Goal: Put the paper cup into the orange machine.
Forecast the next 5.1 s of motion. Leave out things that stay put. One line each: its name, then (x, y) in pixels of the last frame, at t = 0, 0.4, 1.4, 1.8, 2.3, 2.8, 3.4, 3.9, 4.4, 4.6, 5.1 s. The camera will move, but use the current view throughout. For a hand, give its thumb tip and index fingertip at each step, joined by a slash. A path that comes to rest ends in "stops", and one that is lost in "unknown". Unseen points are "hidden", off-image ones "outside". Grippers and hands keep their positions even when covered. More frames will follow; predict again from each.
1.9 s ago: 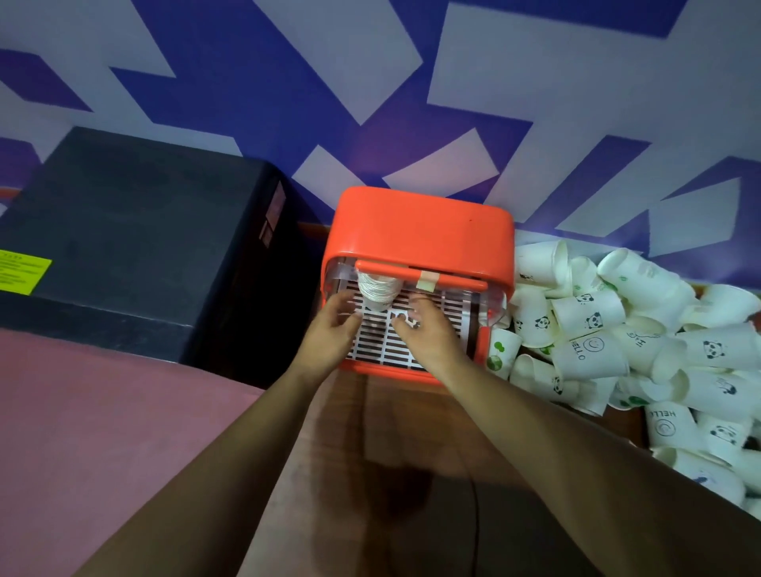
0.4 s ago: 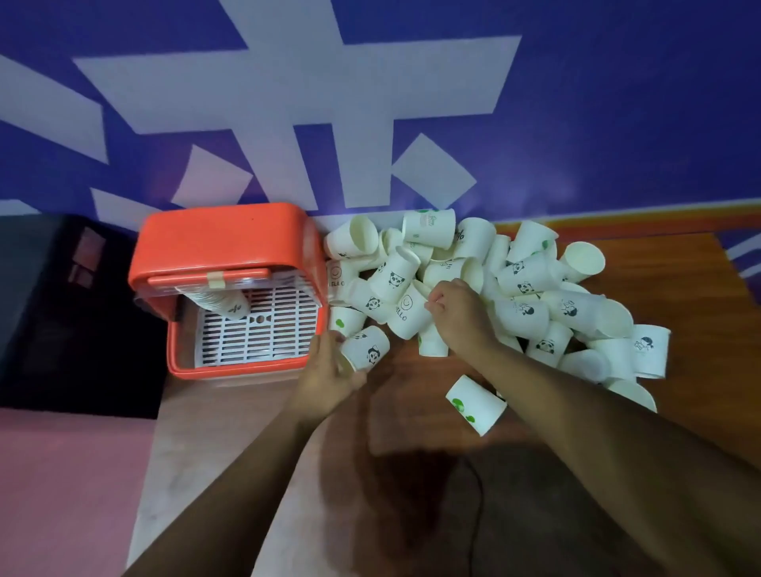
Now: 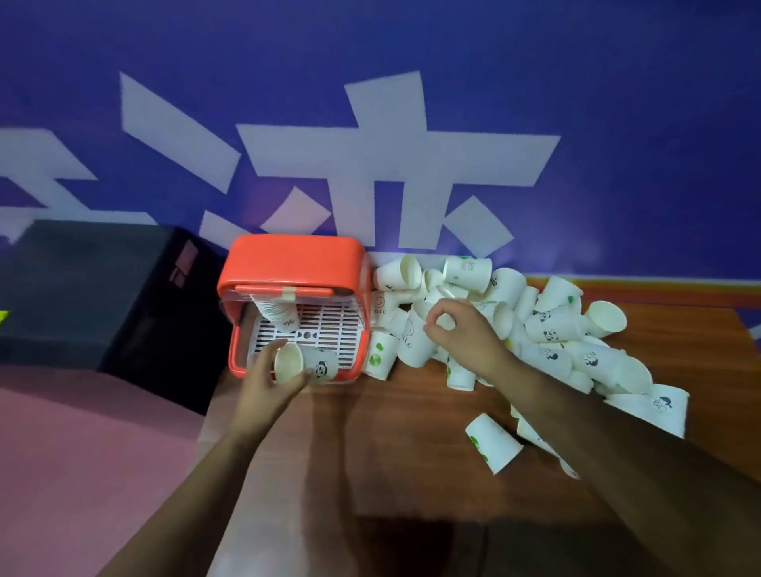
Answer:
white paper cup with panda print: (306, 364) (305, 340) hidden hidden hidden hidden hidden hidden hidden hidden hidden
white paper cup with HELLO smiley: (422, 334) (364, 341) (316, 347) (327, 350) (336, 351) (336, 351) (336, 351) (336, 351) hidden hidden hidden
white paper cup with green print: (492, 443) (492, 443) (492, 443) (492, 443) (496, 445) (500, 447) (507, 433) (503, 418) (338, 365) (311, 342) (329, 347)
white paper cup: hidden hidden (597, 463) (597, 463) (597, 463) (597, 463) (593, 459) (602, 434) (437, 352) (397, 340) (366, 329)
left hand: (317, 372)/(297, 347) (319, 361)/(307, 322) (303, 343)/(313, 332) (309, 355)/(318, 338) (357, 394)/(361, 393) (483, 470)/(499, 426) (521, 456)/(512, 420) (525, 434)/(497, 384) (356, 382)/(326, 350) (324, 365)/(299, 330) (329, 366)/(324, 331)
right hand: (424, 330)/(427, 331) (359, 346)/(380, 316) (309, 364)/(326, 326) (323, 365)/(338, 329) (454, 413)/(466, 393) (512, 461)/(512, 443) (583, 481)/(599, 432) (600, 459)/(611, 407) (427, 375)/(447, 314) (389, 361)/(405, 310) (352, 346)/(370, 302)

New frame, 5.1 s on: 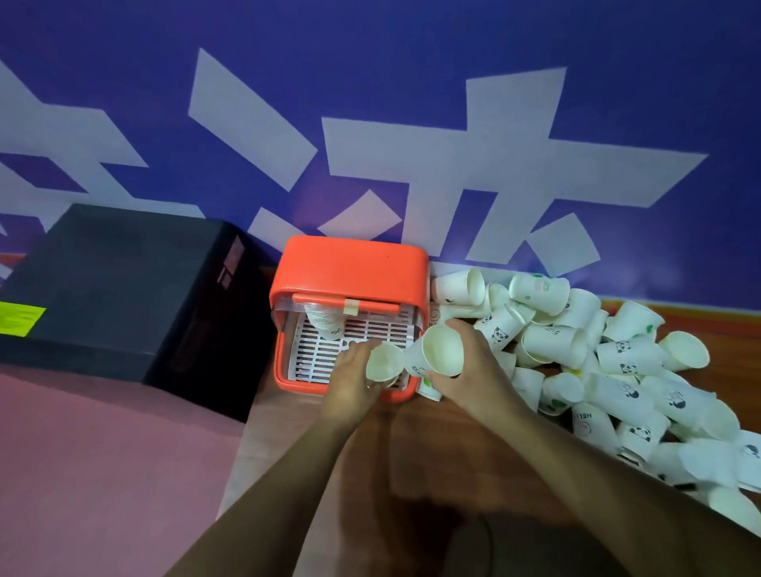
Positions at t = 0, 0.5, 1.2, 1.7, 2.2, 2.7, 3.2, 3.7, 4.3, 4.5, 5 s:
white paper cup: (435, 352) (394, 355) (387, 366) (390, 366) (390, 366) (390, 366) (390, 366) hidden hidden hidden hidden
white paper cup with green print: (500, 368) (500, 368) (500, 368) (500, 368) (510, 371) (521, 376) (372, 363) (388, 362) hidden hidden hidden
white paper cup with green print: (526, 388) (526, 388) (526, 388) (526, 388) (522, 398) (574, 390) (488, 382) (460, 369) (395, 362) stops
left hand: (386, 386)/(379, 346) (370, 354)/(368, 332) (364, 376)/(360, 358) (484, 400)/(491, 378) (498, 376)/(507, 351) (516, 400)/(512, 358) (393, 390)/(360, 340) (389, 385)/(381, 339) (382, 387)/(385, 344) (379, 383)/(383, 340) (364, 387)/(366, 382)
right hand: (423, 373)/(444, 323) (384, 377)/(404, 331) (388, 385)/(401, 345) (532, 388)/(542, 367) (535, 397)/(537, 378) (568, 371)/(578, 372) (482, 365)/(490, 353) (455, 369)/(479, 328) (397, 386)/(401, 333) (390, 383)/(389, 329) (430, 383)/(431, 360)

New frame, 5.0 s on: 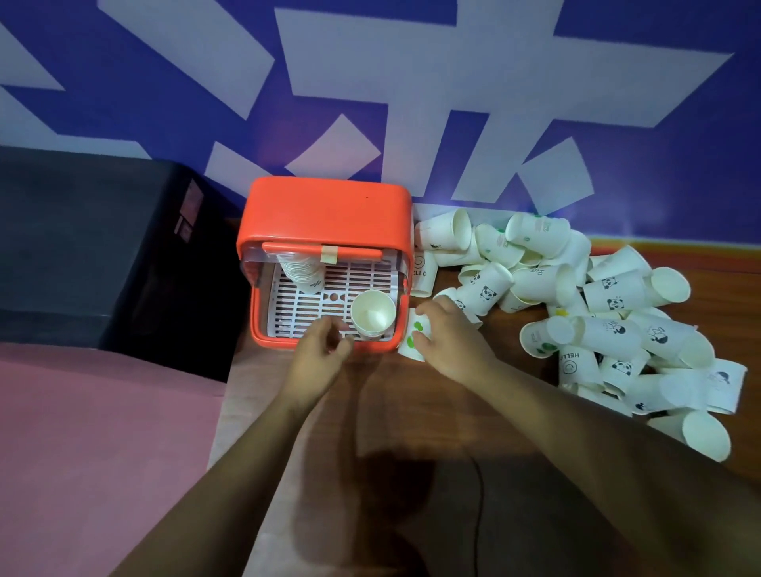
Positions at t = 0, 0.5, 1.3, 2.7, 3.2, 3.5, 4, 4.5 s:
white paper cup with green print: (415, 335) (422, 340) (419, 354) (317, 308) (383, 282) (371, 294) (374, 310) (395, 316)
white paper cup with panda print: (457, 305) (457, 305) (437, 327) (375, 307) hidden hidden hidden hidden
left hand: (347, 339)/(348, 334) (427, 372)/(417, 354) (427, 381)/(416, 336) (337, 329)/(322, 285) (377, 301)/(379, 265) (362, 308)/(357, 280) (358, 325)/(350, 295) (488, 343)/(482, 339)
right hand: (416, 330)/(416, 307) (431, 338)/(429, 317) (451, 325)/(454, 329) (373, 323)/(387, 281) (391, 301)/(396, 264) (375, 319)/(388, 283) (383, 327)/(395, 291) (572, 349)/(583, 329)

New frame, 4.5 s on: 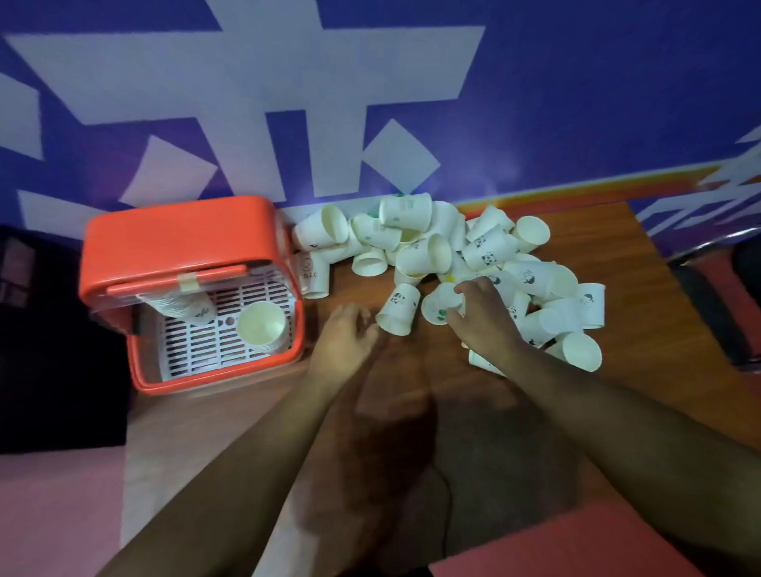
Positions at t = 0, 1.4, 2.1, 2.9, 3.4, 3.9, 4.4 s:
white paper cup with panda print: (400, 309) (339, 329) (296, 331) (248, 324) hidden hidden hidden
white paper cup with green print: (442, 305) (403, 297) (349, 367) (310, 297) (255, 313) (252, 328) (261, 327)
left hand: (375, 327)/(369, 324) (320, 321)/(307, 311) (269, 314)/(266, 293) (273, 350)/(244, 302) (216, 333)/(210, 310) (240, 344)/(233, 310) (241, 348)/(236, 333)
right hand: (450, 311)/(458, 290) (426, 316)/(411, 282) (309, 362)/(311, 309) (299, 311)/(314, 271) (250, 339)/(253, 283) (253, 352)/(246, 299) (316, 339)/(319, 302)

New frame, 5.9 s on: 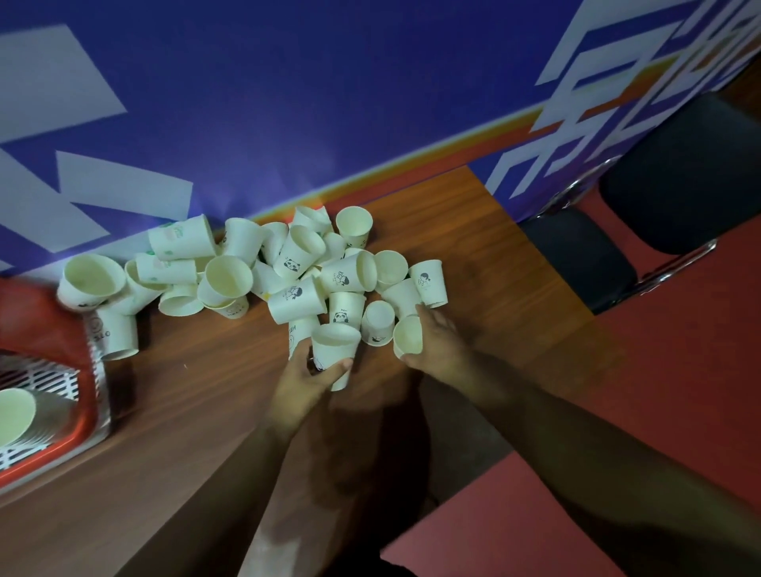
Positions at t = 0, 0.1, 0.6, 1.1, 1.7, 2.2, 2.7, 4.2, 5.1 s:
white paper cup with blue logo: (334, 349) (330, 353) (128, 356) outside outside outside outside hidden hidden
white paper cup: (409, 338) (406, 340) (243, 325) outside (2, 381) outside outside outside outside
white paper cup with HELLO smiley: (231, 306) (231, 306) (231, 306) (231, 306) (231, 306) (231, 306) (231, 306) (231, 306) (160, 315)
white paper cup with HELLO smiley: (225, 281) (225, 281) (225, 281) (225, 281) (225, 281) (225, 281) (225, 281) (225, 281) (206, 289)
left hand: (348, 360)/(332, 340) (342, 362)/(327, 341) (147, 365)/(113, 332) outside outside outside outside (156, 374)/(147, 371) (160, 326)/(158, 314)
right hand: (400, 359)/(419, 306) (398, 360)/(412, 315) (227, 341)/(242, 280) outside outside/(9, 343) outside outside (224, 316)/(236, 292) (202, 281)/(207, 285)

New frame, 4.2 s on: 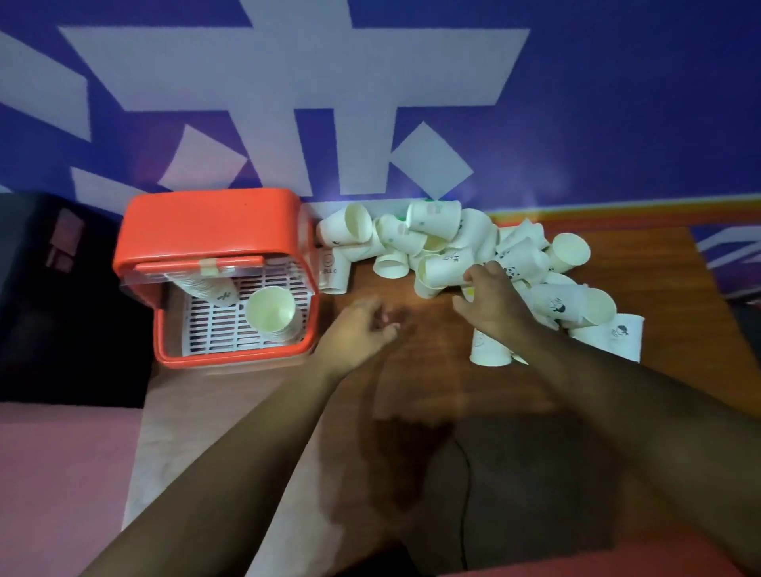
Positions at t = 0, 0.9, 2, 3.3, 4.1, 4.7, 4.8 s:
white paper cup with HELLO smiley: (427, 285) (396, 276) (142, 335) (270, 312) stops
white paper cup with HELLO smiley: (447, 269) (447, 269) (263, 304) hidden hidden hidden hidden
white paper cup with HELLO smiley: (490, 349) (490, 349) (490, 349) (490, 349) (478, 332) (417, 332) (404, 330)
white paper cup with cartoon print: (503, 305) (503, 305) (503, 305) (503, 305) (503, 305) (456, 339) (449, 334)
left hand: (394, 329)/(385, 322) (404, 288)/(404, 277) (154, 349)/(118, 314) (404, 340)/(391, 321) (470, 373)/(474, 315) (430, 347)/(410, 328) (419, 345)/(398, 320)
right hand: (455, 299)/(466, 280) (459, 264)/(462, 270) (263, 332)/(277, 314) (481, 335)/(503, 314) (513, 314)/(495, 332) (469, 342)/(478, 349) (465, 328)/(470, 336)

